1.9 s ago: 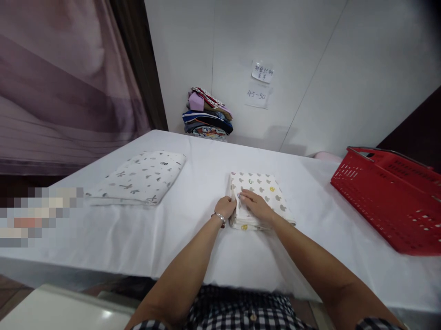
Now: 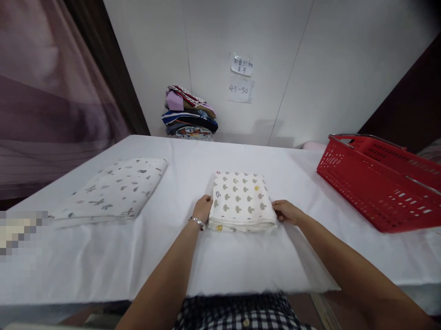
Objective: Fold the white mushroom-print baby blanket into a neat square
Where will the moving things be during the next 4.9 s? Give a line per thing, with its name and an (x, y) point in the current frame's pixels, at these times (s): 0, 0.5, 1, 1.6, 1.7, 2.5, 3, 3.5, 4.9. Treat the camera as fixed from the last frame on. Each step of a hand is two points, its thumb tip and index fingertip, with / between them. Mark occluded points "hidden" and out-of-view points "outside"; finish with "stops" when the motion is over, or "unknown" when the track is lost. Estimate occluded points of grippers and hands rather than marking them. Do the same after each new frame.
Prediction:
left hand: (214, 202)/(215, 203) (218, 206)/(219, 208) (219, 206)/(219, 208) (221, 205)/(220, 208) (221, 204)/(220, 209) (223, 201)/(217, 207) stops
right hand: (270, 209)/(270, 209) (269, 201)/(265, 203) (261, 200)/(261, 186) (231, 200)/(232, 188) (224, 196)/(224, 183) (229, 183)/(230, 175) (254, 179)/(257, 177) (263, 179)/(262, 180) (265, 191)/(269, 193)

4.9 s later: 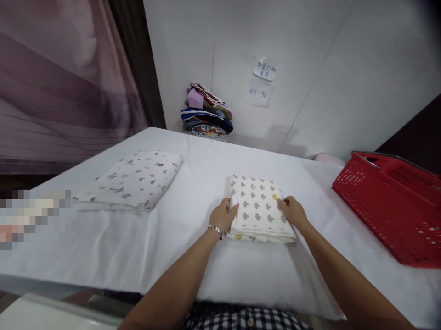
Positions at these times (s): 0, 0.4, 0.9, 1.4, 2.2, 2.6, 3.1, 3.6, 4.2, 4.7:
white mushroom-print baby blanket: (259, 205) (259, 207) (259, 205) (260, 206) (258, 206) (257, 206) (258, 206) (258, 206) (265, 219) (264, 218)
left hand: (237, 205)/(231, 201) (237, 205)/(231, 201) (242, 207)/(232, 199) (240, 210)/(234, 213) (231, 210)/(228, 215) (231, 213)/(228, 216) (235, 205)/(229, 213) (235, 206)/(228, 213) (238, 209)/(231, 200) (239, 211)/(231, 198)
right hand: (279, 200)/(282, 203) (286, 203)/(287, 211) (282, 206)/(284, 212) (282, 206)/(284, 212) (258, 201)/(256, 190) (232, 195)/(231, 184) (245, 203)/(242, 192) (260, 189)/(261, 179) (274, 201)/(273, 199) unknown

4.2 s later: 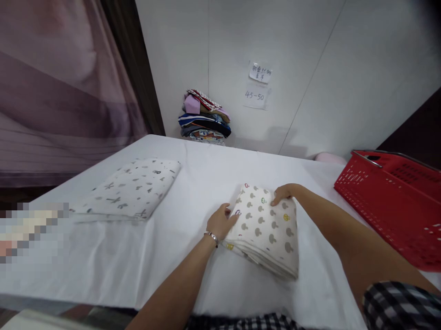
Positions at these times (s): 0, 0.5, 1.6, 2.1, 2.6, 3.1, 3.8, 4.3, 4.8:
white mushroom-print baby blanket: (265, 225) (264, 223) (249, 165) (242, 206) stops
left hand: (237, 215)/(230, 205) (238, 217)/(230, 204) (222, 190)/(229, 177) (229, 238)/(234, 224) (239, 233)/(239, 223) (265, 226)/(272, 221) (273, 228)/(274, 228) stops

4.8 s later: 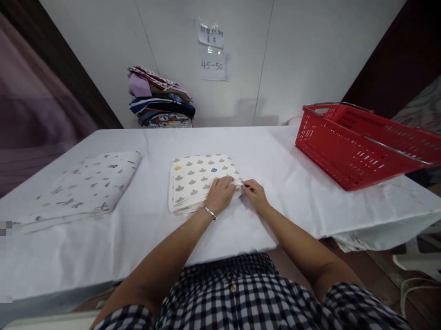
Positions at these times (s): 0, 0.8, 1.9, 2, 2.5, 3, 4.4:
left hand: (233, 190)/(235, 190) (235, 191)/(234, 188) (235, 192)/(237, 191) (235, 191)/(237, 191) (231, 195)/(235, 193) (204, 198)/(209, 194) (194, 212)/(197, 202)
right hand: (243, 187)/(239, 184) (242, 187)/(240, 188) (239, 197)/(236, 186) (239, 197)/(236, 186) (240, 194)/(238, 188) (242, 195)/(237, 186) (245, 192)/(238, 186)

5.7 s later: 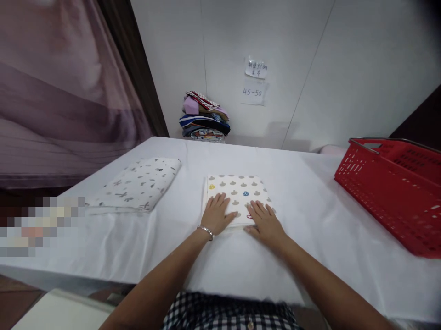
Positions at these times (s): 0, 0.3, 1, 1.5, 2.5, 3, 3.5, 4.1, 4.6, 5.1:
left hand: (235, 214)/(230, 200) (218, 199)/(212, 190) (206, 205)/(206, 209) (206, 205)/(205, 207) (212, 210)/(209, 209) (210, 209)/(209, 209) (207, 209)/(205, 212) (208, 207)/(209, 209) (207, 210)/(205, 215) (207, 210)/(204, 215)
right hand: (247, 230)/(247, 207) (246, 230)/(246, 208) (212, 207)/(216, 209) (212, 202)/(213, 207) (211, 192)/(208, 187) (213, 186)/(210, 185) (209, 187)/(202, 185) (211, 183)/(210, 178) (206, 184)/(203, 178) (203, 186)/(203, 182)

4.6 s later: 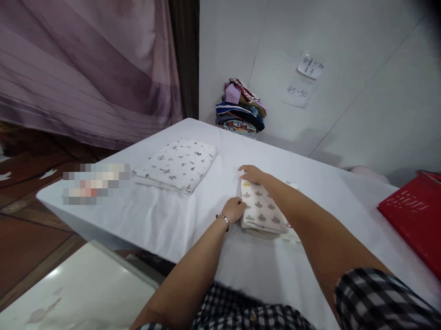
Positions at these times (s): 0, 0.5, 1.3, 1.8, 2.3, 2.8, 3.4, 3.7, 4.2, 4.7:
white mushroom-print baby blanket: (275, 207) (275, 203) (276, 202) (275, 202) (277, 202) (277, 203) (294, 203) (299, 203) (297, 201) (297, 200)
left hand: (244, 205)/(243, 210) (244, 204)/(243, 209) (242, 203)/(245, 206) (243, 201)/(242, 207) (260, 204)/(257, 193) (251, 200)/(248, 192) (269, 213)/(269, 206) (257, 195)/(264, 190) (259, 195)/(265, 192) (255, 196)/(262, 194)
right hand: (241, 178)/(239, 170) (240, 179)/(239, 174) (240, 200)/(237, 191) (280, 235)/(278, 214) (275, 241)/(276, 219) (317, 227)/(313, 218) (333, 206)/(333, 199) (309, 232)/(300, 224) (304, 230)/(295, 222) (297, 236)/(291, 227)

